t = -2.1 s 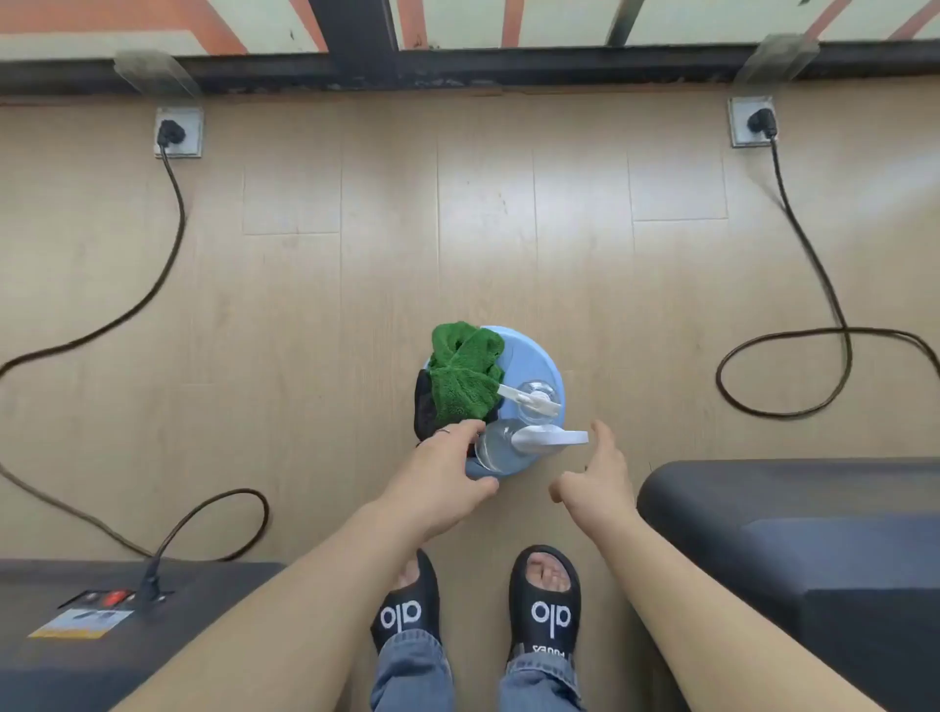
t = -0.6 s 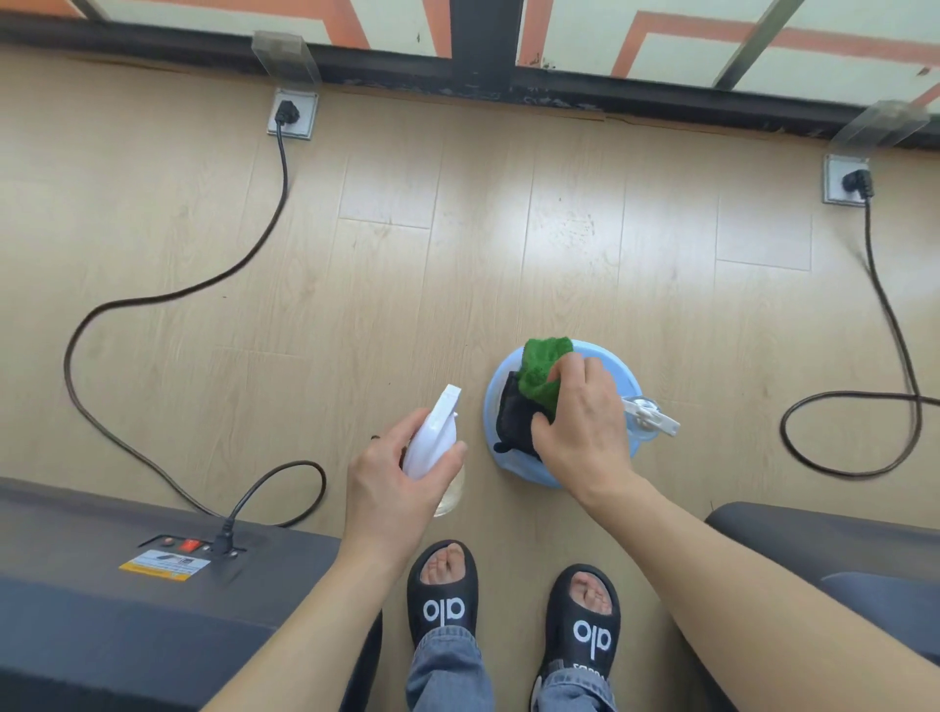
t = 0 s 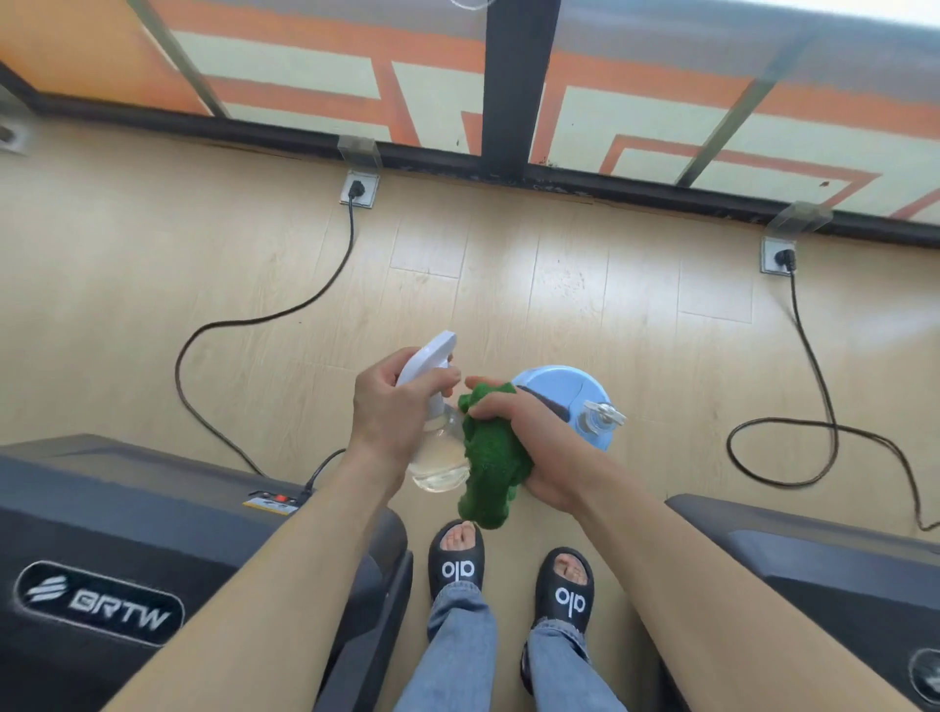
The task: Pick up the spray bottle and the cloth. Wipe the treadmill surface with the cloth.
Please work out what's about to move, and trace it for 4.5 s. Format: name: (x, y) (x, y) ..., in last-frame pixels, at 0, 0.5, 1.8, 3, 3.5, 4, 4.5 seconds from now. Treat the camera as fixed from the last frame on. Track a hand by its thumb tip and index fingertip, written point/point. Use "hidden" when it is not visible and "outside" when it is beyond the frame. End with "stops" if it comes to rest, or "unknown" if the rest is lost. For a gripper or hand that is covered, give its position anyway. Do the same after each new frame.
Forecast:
clear spray bottle with white trigger: (436, 426) (418, 610) outside outside outside outside outside
green cloth: (492, 455) outside outside outside outside outside outside
left hand: (455, 372)/(455, 375) (439, 566)/(415, 502) outside outside outside outside outside
right hand: (470, 415)/(459, 399) (472, 654)/(432, 621) outside outside outside outside outside

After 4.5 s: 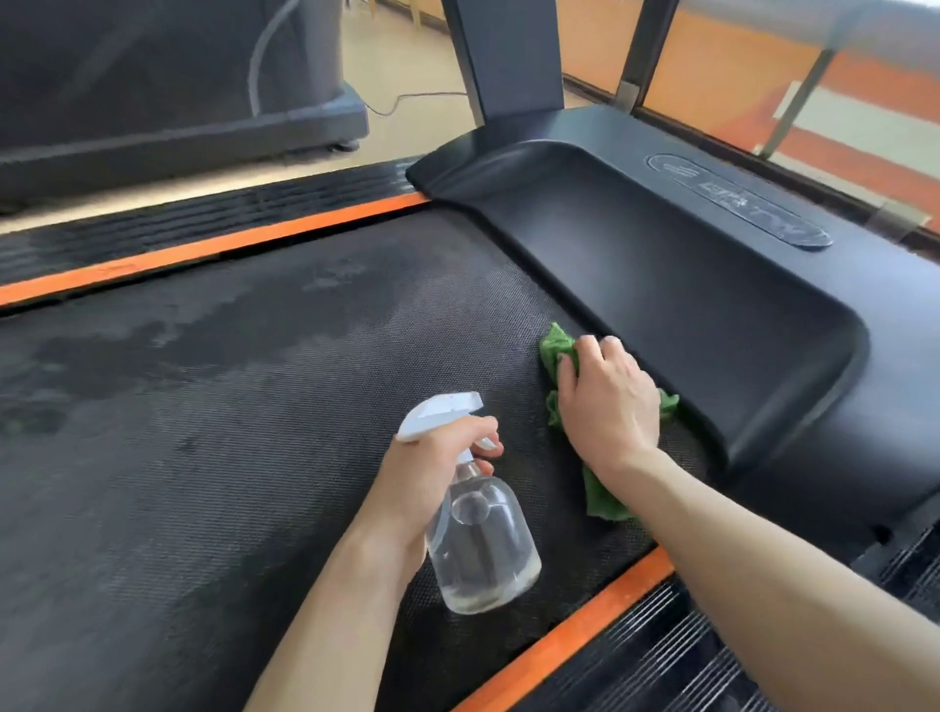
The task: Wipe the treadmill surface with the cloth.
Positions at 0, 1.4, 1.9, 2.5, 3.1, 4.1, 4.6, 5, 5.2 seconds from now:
clear spray bottle with white trigger: (474, 514) (442, 512) (442, 507) (426, 488) (430, 491) (436, 503) (451, 513) (455, 500) (467, 483)
green cloth: (587, 415) (515, 487) (561, 492) (508, 370) (532, 364) (574, 471) (609, 456) (596, 423) (577, 492)
left hand: (495, 419)/(492, 438) (457, 412)/(457, 426) (454, 413)/(450, 447) (431, 394)/(433, 415) (426, 396)/(432, 418) (464, 409)/(467, 426) (483, 424)/(482, 437) (477, 409)/(470, 444) (483, 393)/(487, 417)
right hand: (567, 357)/(580, 366) (496, 470)/(520, 479) (543, 467)/(570, 485) (461, 320)/(477, 331) (484, 316)/(501, 328) (556, 439)/(579, 451) (590, 428)/(611, 441) (564, 371)/(575, 387) (560, 459)/(582, 478)

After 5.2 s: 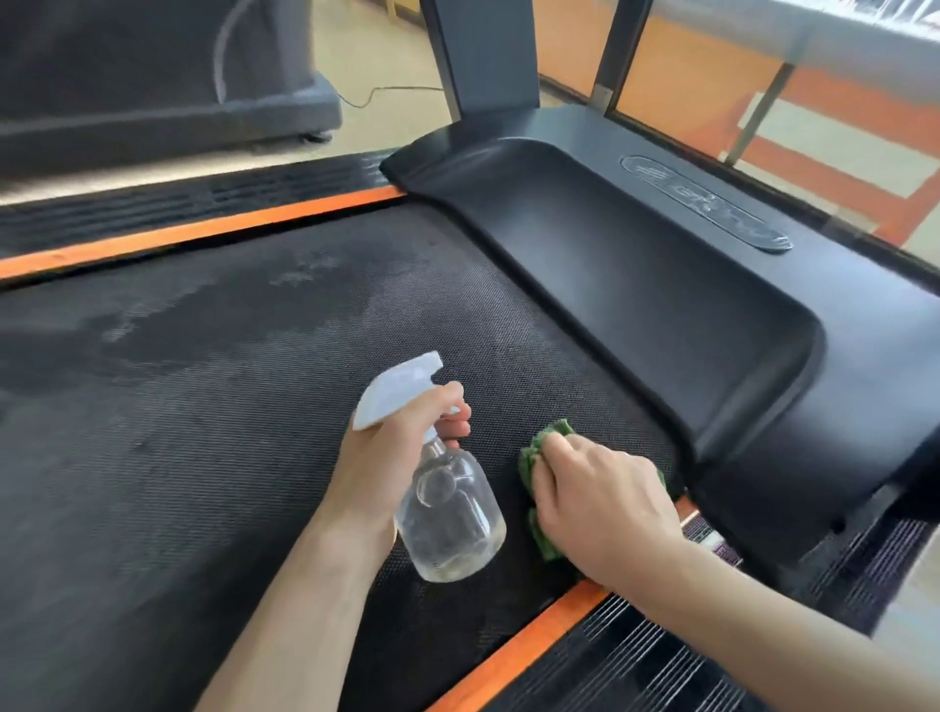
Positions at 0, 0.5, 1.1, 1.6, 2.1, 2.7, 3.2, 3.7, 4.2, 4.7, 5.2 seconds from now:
clear spray bottle with white trigger: (441, 482) (437, 482) (443, 494) (435, 490) (440, 493) (434, 493) (433, 494) (436, 492) (436, 575) (327, 705) (298, 683)
green cloth: (551, 489) (537, 361) (585, 394) (650, 433) (564, 342) (589, 416) (554, 467) (591, 407) (594, 406) (596, 405) (488, 508)
left hand: (458, 390)/(462, 414) (448, 393)/(449, 410) (456, 398)/(460, 416) (449, 399)/(455, 420) (455, 403)/(455, 424) (448, 399)/(456, 421) (448, 399)/(453, 418) (446, 401)/(454, 424) (476, 467)/(465, 515) (413, 561)/(396, 633) (377, 558)/(364, 564)
right hand: (534, 456)/(556, 475) (495, 307)/(506, 320) (531, 349)/(546, 356) (617, 392)/(624, 395) (530, 295)/(532, 300) (544, 364)/(560, 381) (517, 429)/(540, 446) (572, 347)/(591, 370) (571, 347)/(585, 366) (575, 358)/(584, 362) (454, 479)/(467, 484)

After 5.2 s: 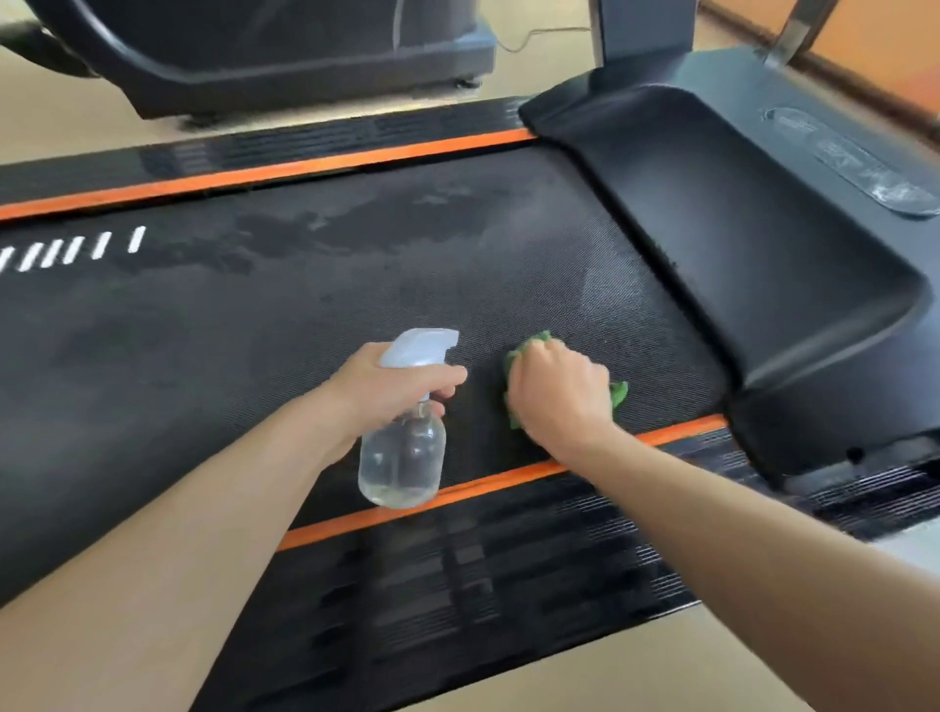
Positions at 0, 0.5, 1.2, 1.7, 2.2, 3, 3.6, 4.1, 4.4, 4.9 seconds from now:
clear spray bottle with white trigger: (405, 430) (349, 429) (351, 429) (348, 434) (347, 432) (342, 416) (363, 425) (323, 406) (298, 414) (310, 413)
green cloth: (546, 385) (565, 384) (622, 382) (477, 429) (456, 411) (461, 402) (496, 406) (382, 367) (490, 327) (433, 425)
left hand: (462, 374)/(453, 381) (361, 395)/(372, 381) (366, 406)/(379, 379) (361, 411)/(374, 381) (362, 409)/(370, 375) (373, 353)/(372, 360) (400, 357)/(395, 383) (340, 337)/(344, 355) (317, 346)/(318, 368) (332, 349)/(334, 356)
right hand: (525, 356)/(534, 366) (548, 326)/(562, 341) (604, 355)/(626, 366) (485, 457)/(486, 429) (454, 408)/(470, 397) (452, 379)/(465, 365) (487, 384)/(504, 379) (366, 337)/(383, 340) (474, 296)/(490, 296) (411, 398)/(426, 394)

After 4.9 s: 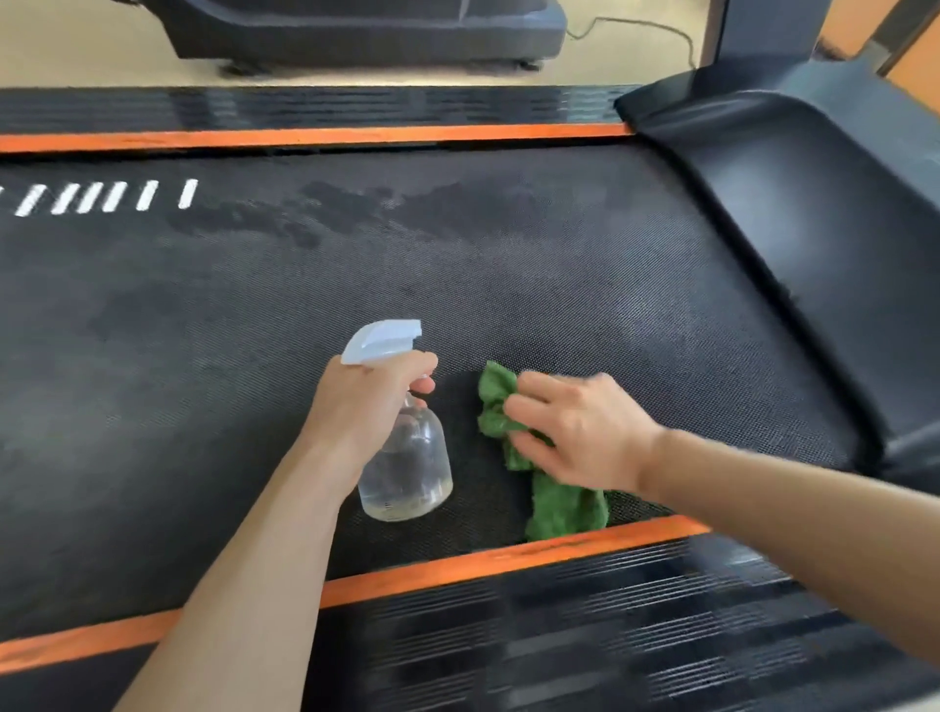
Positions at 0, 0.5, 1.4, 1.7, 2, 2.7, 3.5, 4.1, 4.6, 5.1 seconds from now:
clear spray bottle with white trigger: (399, 430) (407, 429) (415, 432) (326, 472) (319, 481) (253, 486) (256, 475) (258, 479) (256, 488) (243, 479)
green cloth: (536, 458) (541, 462) (642, 368) (591, 447) (566, 401) (493, 438) (378, 509) (387, 519) (577, 462) (410, 468)
left hand: (432, 358)/(430, 365) (443, 360)/(442, 375) (481, 373)/(479, 392) (430, 416)/(393, 439) (420, 442)/(380, 465) (337, 426)/(340, 439) (343, 414)/(335, 438) (345, 420)/(342, 438) (349, 418)/(321, 455) (313, 402)/(313, 421)
right hand: (513, 424)/(527, 420) (528, 455)/(545, 450) (649, 333)/(666, 340) (588, 424)/(607, 425) (560, 343)/(577, 352) (467, 392)/(483, 385) (366, 521)/(390, 519) (364, 506)/(405, 529) (564, 385)/(588, 422) (405, 524)/(408, 470)

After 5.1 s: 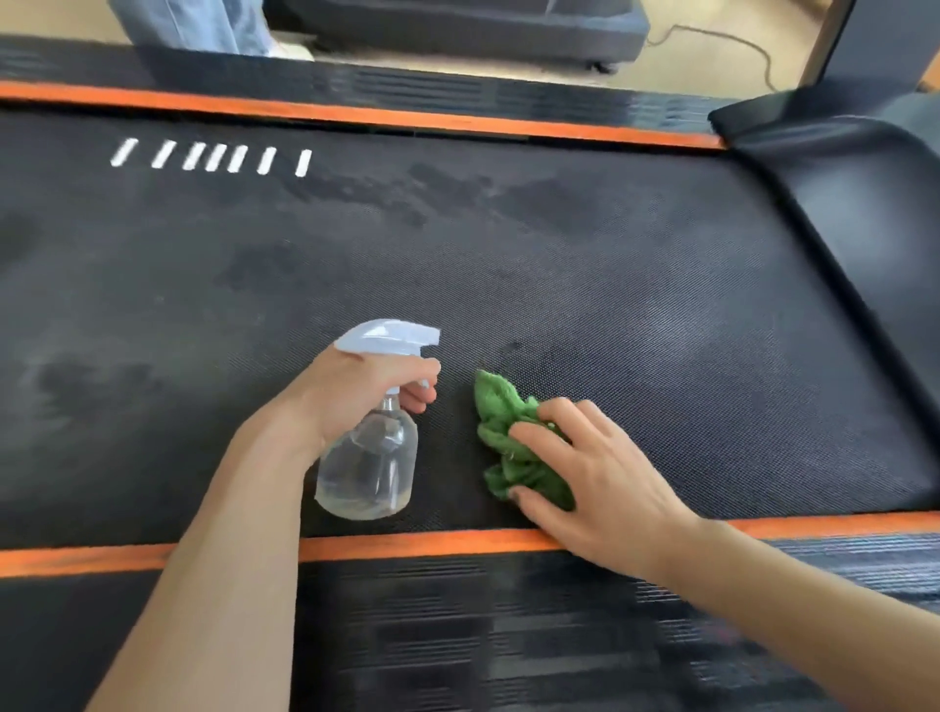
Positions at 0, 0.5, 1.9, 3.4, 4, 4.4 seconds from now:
clear spray bottle with white trigger: (372, 430) (381, 429) (367, 428) (303, 450) (262, 444) (236, 418)
green cloth: (517, 440) (582, 278) (499, 465) (495, 340) (464, 467) (358, 348)
left hand: (441, 368)/(431, 387) (446, 370)/(436, 390) (417, 385)/(396, 412) (379, 384)/(354, 418) (340, 375)/(328, 399) (288, 350)/(287, 370)
right hand: (512, 491)/(513, 443) (587, 265)/(603, 260) (506, 465)/(510, 448) (496, 323)/(501, 312) (458, 456)/(465, 446) (359, 335)/(371, 323)

